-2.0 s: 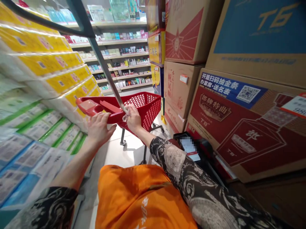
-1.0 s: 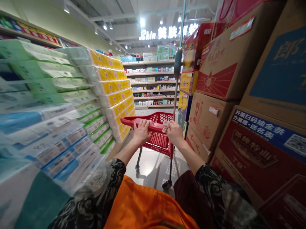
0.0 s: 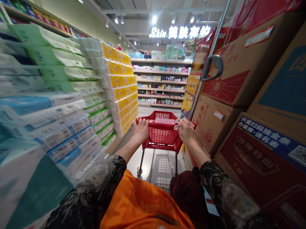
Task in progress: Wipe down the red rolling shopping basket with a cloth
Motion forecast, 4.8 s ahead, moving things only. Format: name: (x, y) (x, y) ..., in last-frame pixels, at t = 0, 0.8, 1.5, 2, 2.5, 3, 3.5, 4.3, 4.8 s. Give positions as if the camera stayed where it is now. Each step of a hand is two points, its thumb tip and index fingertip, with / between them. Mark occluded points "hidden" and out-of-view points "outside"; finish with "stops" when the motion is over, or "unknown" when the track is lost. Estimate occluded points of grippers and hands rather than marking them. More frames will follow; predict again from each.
white cleaning cloth: (178, 124) (152, 123) (164, 121) (169, 120) (172, 121) (179, 123) (161, 119) (171, 121) (162, 117)
left hand: (147, 131)/(148, 120) (147, 131)/(147, 120) (161, 123)/(161, 118) (169, 121)/(168, 118) (171, 124)/(169, 118) (178, 125)/(177, 119) (162, 122)/(161, 118) (168, 122)/(169, 118) (161, 116)/(163, 113)
right hand: (179, 124)/(177, 120) (156, 122)/(154, 120) (171, 125)/(172, 119) (176, 124)/(177, 116) (175, 126)/(176, 119) (182, 127)/(182, 118) (185, 127)/(186, 118) (177, 126)/(175, 118) (164, 122)/(162, 115)

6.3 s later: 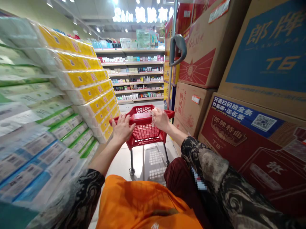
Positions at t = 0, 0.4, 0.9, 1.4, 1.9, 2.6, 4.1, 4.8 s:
white cleaning cloth: (153, 114) (166, 114) (139, 116) (135, 115) (137, 113) (139, 113) (156, 115) (154, 113)
left hand: (134, 123)/(130, 115) (141, 125)/(138, 116) (138, 125)/(134, 115) (132, 129)/(129, 118) (126, 130)/(123, 119) (129, 126)/(125, 114) (129, 124)/(126, 123) (130, 127)/(129, 121)
right hand: (154, 115)/(153, 112) (167, 112)/(164, 108) (143, 120)/(140, 115) (137, 121)/(132, 114) (138, 118)/(136, 112) (142, 117)/(139, 112) (158, 116)/(155, 112) (153, 114)/(149, 109)

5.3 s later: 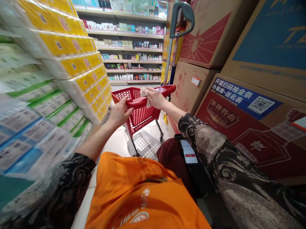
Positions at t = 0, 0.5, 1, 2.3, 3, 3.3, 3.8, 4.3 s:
red rolling shopping basket: (140, 108) (137, 108) (138, 106) (140, 114) (137, 114) (135, 112) (135, 112) (137, 108)
white cleaning cloth: (144, 95) (149, 100) (147, 100) (167, 99) (153, 104) (162, 100) (151, 103) (131, 107)
left hand: (132, 108)/(128, 97) (147, 112)/(143, 100) (146, 116)/(143, 104) (133, 125)/(131, 113) (127, 125)/(125, 113) (125, 125)/(121, 114) (121, 128)/(120, 116) (132, 111)/(130, 104)
right hand: (145, 95)/(141, 93) (150, 98)/(146, 96) (150, 101)/(148, 100) (169, 98)/(167, 95) (157, 105)/(154, 102) (163, 102)/(160, 98) (153, 106)/(150, 102) (134, 111)/(132, 104)

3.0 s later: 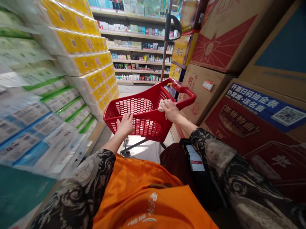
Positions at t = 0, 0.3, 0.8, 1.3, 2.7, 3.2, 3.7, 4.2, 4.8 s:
white cleaning cloth: (162, 106) (171, 102) (160, 104) (140, 108) (126, 116) (116, 117) (123, 116) (139, 110) (159, 103)
left hand: (134, 125)/(133, 113) (132, 125)/(129, 113) (128, 127)/(127, 115) (140, 111)/(139, 104) (124, 115)/(124, 113) (115, 117)/(115, 113) (122, 116)/(123, 112) (142, 111)/(143, 109) (135, 119)/(133, 114)
right hand: (166, 107)/(163, 103) (173, 104)/(169, 100) (161, 108)/(158, 103) (142, 111)/(141, 104) (150, 119)/(147, 111) (150, 119)/(147, 111) (157, 113)/(155, 105) (139, 120)/(138, 107) unknown

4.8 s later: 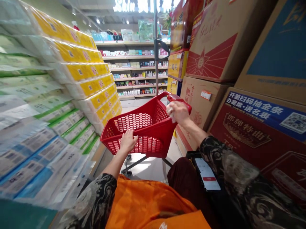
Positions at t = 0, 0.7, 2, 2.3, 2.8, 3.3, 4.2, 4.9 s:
white cleaning cloth: (159, 118) (181, 108) (170, 115) (179, 110) (164, 117) (136, 131) (147, 126) (158, 121)
left hand: (137, 135)/(135, 130) (137, 137)/(134, 130) (138, 138)/(135, 130) (137, 139)/(134, 131) (132, 140)/(127, 130) (124, 145)/(120, 135) (111, 148)/(108, 139) (121, 145)/(119, 134)

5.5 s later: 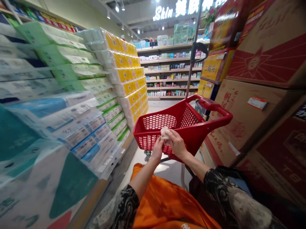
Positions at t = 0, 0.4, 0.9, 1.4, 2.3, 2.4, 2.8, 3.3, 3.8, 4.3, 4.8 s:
white cleaning cloth: (165, 134) (147, 144) (147, 147) (157, 147) (172, 140) (174, 147) (189, 135) (205, 127) (186, 132) (171, 135) (166, 143)
left hand: (161, 138)/(162, 134) (149, 148)/(150, 146) (138, 158)/(135, 149) (147, 159)/(146, 147) (164, 160)/(163, 147) (165, 162)/(164, 148) (176, 160)/(175, 146) (180, 159)/(180, 145) (171, 156)/(170, 143) (164, 154)/(163, 141) (157, 153)/(155, 141)
right hand: (170, 138)/(164, 132) (151, 146)/(145, 143) (147, 151)/(142, 148) (155, 152)/(151, 148) (172, 146)/(166, 141) (174, 151)/(168, 146) (189, 143)/(184, 137) (204, 137)/(199, 129) (186, 141)/(181, 135) (173, 143)/(167, 139) (166, 148)/(160, 143)

